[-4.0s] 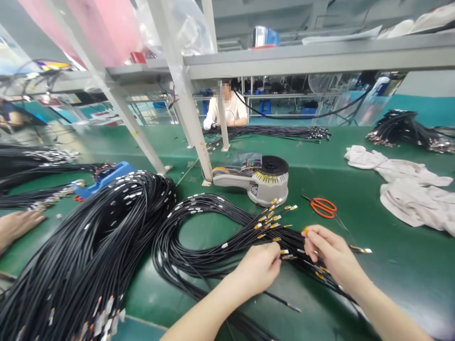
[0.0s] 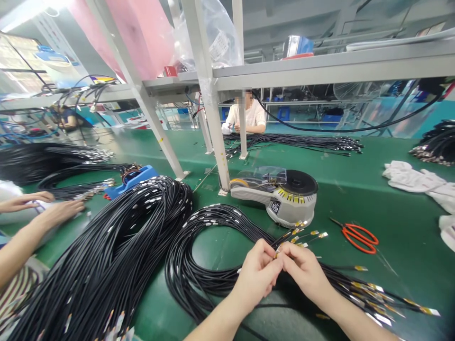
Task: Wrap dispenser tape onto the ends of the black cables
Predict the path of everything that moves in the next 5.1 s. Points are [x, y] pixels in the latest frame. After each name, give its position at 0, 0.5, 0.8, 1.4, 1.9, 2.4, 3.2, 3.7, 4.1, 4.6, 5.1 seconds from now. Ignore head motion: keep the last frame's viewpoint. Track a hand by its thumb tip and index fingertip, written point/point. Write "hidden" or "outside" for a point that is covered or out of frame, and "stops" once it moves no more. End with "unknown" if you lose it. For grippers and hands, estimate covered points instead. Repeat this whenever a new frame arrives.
black cable with metal connector: [275, 256] [270, 248] [270, 247] [275, 250] [279, 252] [281, 259] [281, 261] [300, 297] hidden hidden hidden
black cable with metal connector: hidden hidden hidden hidden hidden hidden hidden hidden hidden [307, 330] [274, 256]
piece of yellow tape: [277, 253] [274, 250] [274, 249] [276, 249] [279, 251] [282, 257] [282, 259] [310, 295] hidden hidden hidden
piece of yellow tape: hidden hidden hidden hidden hidden hidden hidden hidden [298, 200] [323, 243] [296, 251]
left hand: [282, 255]/[273, 258] [269, 244]/[265, 256] [269, 243]/[265, 254] [278, 252]/[273, 261] [279, 253]/[279, 268] [279, 254]/[281, 269] [283, 260]/[280, 268] [297, 309]/[302, 305] outside outside [278, 256]/[276, 259]
right hand: [279, 253]/[285, 268] [279, 246]/[273, 249] [280, 248]/[273, 246] [280, 243]/[280, 254] [281, 246]/[281, 256] [287, 251]/[276, 246] [283, 249]/[289, 264] [316, 209]/[311, 208] [299, 198]/[303, 205] [324, 244]/[325, 256] [297, 252]/[304, 272]

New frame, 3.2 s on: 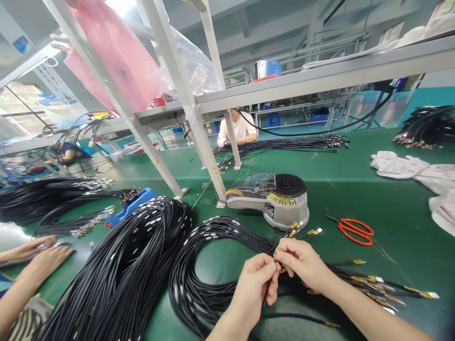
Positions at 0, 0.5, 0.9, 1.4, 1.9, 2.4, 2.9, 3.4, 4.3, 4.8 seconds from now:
black cable with metal connector: [276, 263] [299, 298] hidden hidden hidden hidden hidden hidden hidden hidden
black cable with metal connector: hidden hidden hidden [311, 331] [268, 260] [270, 257] [272, 258] stops
piece of yellow tape: [277, 261] [309, 294] hidden hidden hidden hidden hidden hidden hidden hidden
piece of yellow tape: hidden hidden [285, 202] [309, 239] [287, 252] [273, 256] stops
left hand: [277, 262]/[275, 271] [298, 310]/[302, 305] outside outside [272, 259]/[271, 262] [274, 259]/[269, 257] [276, 262]/[272, 259] [272, 254]/[269, 262] [274, 262]/[267, 263] [273, 261]/[273, 269]
right hand: [275, 251]/[283, 265] [303, 208]/[299, 208] [286, 201]/[291, 206] [310, 241]/[312, 252] [287, 252]/[296, 271] [275, 258]/[284, 274] [274, 258]/[282, 275] [272, 258]/[279, 275] [276, 256]/[277, 261] [276, 255]/[278, 264]

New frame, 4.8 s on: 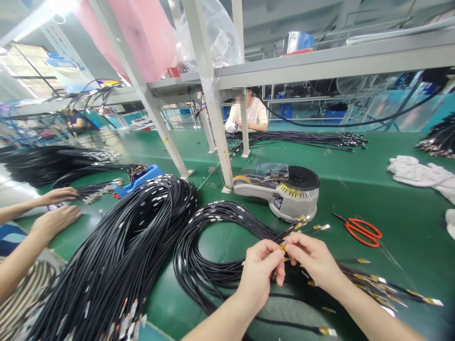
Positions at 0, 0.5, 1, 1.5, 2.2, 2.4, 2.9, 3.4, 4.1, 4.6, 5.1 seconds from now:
black cable with metal connector: [282, 249] [286, 252] [288, 253] [303, 286] hidden hidden hidden hidden hidden hidden hidden
piece of yellow tape: [283, 247] [286, 251] [291, 250] [315, 287] hidden hidden hidden hidden hidden hidden hidden
piece of yellow tape: hidden hidden hidden hidden [320, 244] [347, 258] [355, 276] [358, 273] [365, 268] [367, 262] [355, 264]
looped bundle of black cables: [220, 263] [220, 263] [220, 263] [220, 263] [220, 263] [220, 263] [230, 270] [230, 264] [228, 265] [234, 265] [229, 262]
left hand: [283, 250]/[281, 257] [288, 256]/[287, 268] [293, 266]/[293, 268] [302, 304]/[304, 293] outside/[288, 258] [279, 309]/[285, 249] [269, 274]/[282, 244] [276, 253]/[283, 236] outside [322, 323]/[315, 316] [326, 269]/[322, 274]
right hand: [286, 244]/[286, 253] [288, 251]/[289, 253] [292, 242]/[300, 255] [307, 199]/[302, 202] [324, 247]/[320, 251] [349, 264]/[342, 263] [359, 284]/[350, 281] [361, 280]/[352, 276] [365, 275]/[360, 272] [368, 273]/[360, 265] [357, 264]/[354, 276]

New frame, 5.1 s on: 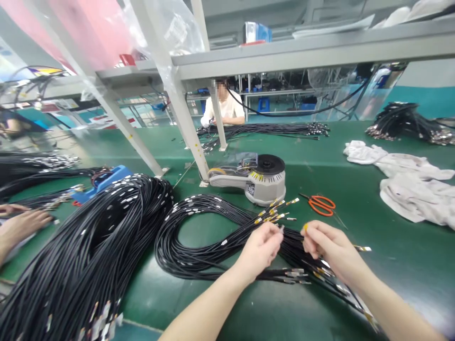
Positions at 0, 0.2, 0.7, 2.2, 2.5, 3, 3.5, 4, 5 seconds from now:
black cable with metal connector: [279, 231] [265, 226] [264, 229] [262, 224] [262, 225] [262, 225] [262, 224] [255, 224] [263, 225]
piece of yellow tape: [305, 227] [282, 224] [271, 203] [265, 222] [264, 223] [264, 223] [264, 222] [256, 220] [264, 224]
left hand: [283, 236]/[281, 240] [268, 225]/[265, 229] [269, 231]/[264, 234] [262, 228]/[264, 231] [262, 229]/[265, 230] [262, 227]/[266, 229] [262, 223]/[259, 233] [252, 217]/[252, 230] [263, 224]/[261, 234]
right hand: [306, 227]/[304, 237] [284, 223]/[290, 240] [265, 218]/[268, 210] [265, 223]/[271, 237] [265, 224]/[271, 238] [265, 223]/[272, 237] [262, 226]/[271, 240] [270, 218]/[268, 225] [265, 222]/[268, 230]

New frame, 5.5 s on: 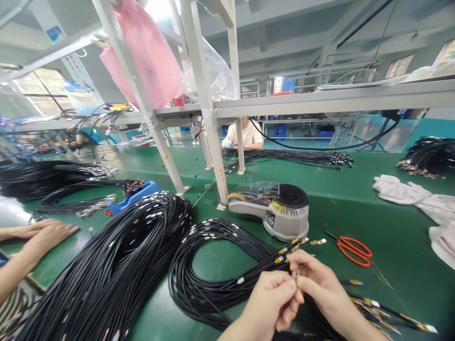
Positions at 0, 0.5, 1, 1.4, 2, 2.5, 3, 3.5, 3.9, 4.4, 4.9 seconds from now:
black cable with metal connector: [295, 279] [288, 275] [270, 248] [276, 255] hidden hidden hidden hidden hidden hidden hidden
black cable with metal connector: hidden hidden hidden hidden [318, 310] [283, 265] [290, 269] [290, 273] [291, 274] [293, 275] [282, 264]
piece of yellow tape: [296, 278] [290, 273] [271, 239] hidden hidden hidden hidden hidden hidden hidden hidden
piece of yellow tape: hidden hidden [276, 208] [291, 223] [336, 262] [294, 269] hidden hidden hidden hidden [296, 263]
left hand: [296, 277]/[298, 298] [287, 279]/[288, 288] [271, 258]/[271, 256] [274, 270]/[278, 252] [318, 311]/[320, 320] [289, 268]/[284, 269] [291, 270]/[290, 276] [292, 273]/[286, 278] [293, 273]/[286, 278] [294, 276]/[286, 280] [285, 270]/[285, 270]
right hand: [296, 275]/[289, 269] [294, 259]/[299, 272] [278, 206]/[280, 212] [286, 225]/[287, 231] [336, 266]/[334, 273] [293, 270]/[299, 288] [291, 266]/[289, 267] [291, 277]/[291, 274] [290, 276]/[291, 274] [293, 280]/[292, 276] [297, 264]/[298, 277]

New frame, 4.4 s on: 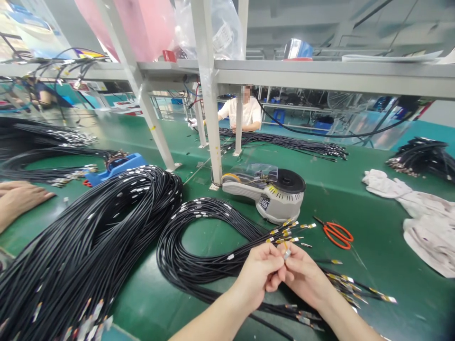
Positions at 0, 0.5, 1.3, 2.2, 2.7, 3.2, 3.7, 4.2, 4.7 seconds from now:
black cable with metal connector: [286, 256] [276, 245] [279, 249] [277, 249] [277, 247] [280, 248] [281, 249] [284, 263] [278, 242]
piece of yellow tape: hidden [289, 244] [281, 247] [279, 248] [280, 248] [282, 248] [282, 248] [287, 260] [288, 236]
left hand: [287, 257]/[279, 260] [278, 251]/[278, 250] [279, 254]/[283, 255] [278, 244]/[273, 254] [278, 248]/[275, 249] [283, 251]/[277, 254] [283, 251]/[281, 263] [290, 262]/[289, 280] [273, 264]/[277, 259]
right hand: [285, 260]/[284, 257] [290, 245]/[290, 257] [282, 253]/[285, 267] [280, 252]/[283, 269] [287, 250]/[281, 247] [285, 247]/[285, 255] [285, 248]/[285, 260] [288, 257]/[286, 264] [293, 236]/[292, 242]

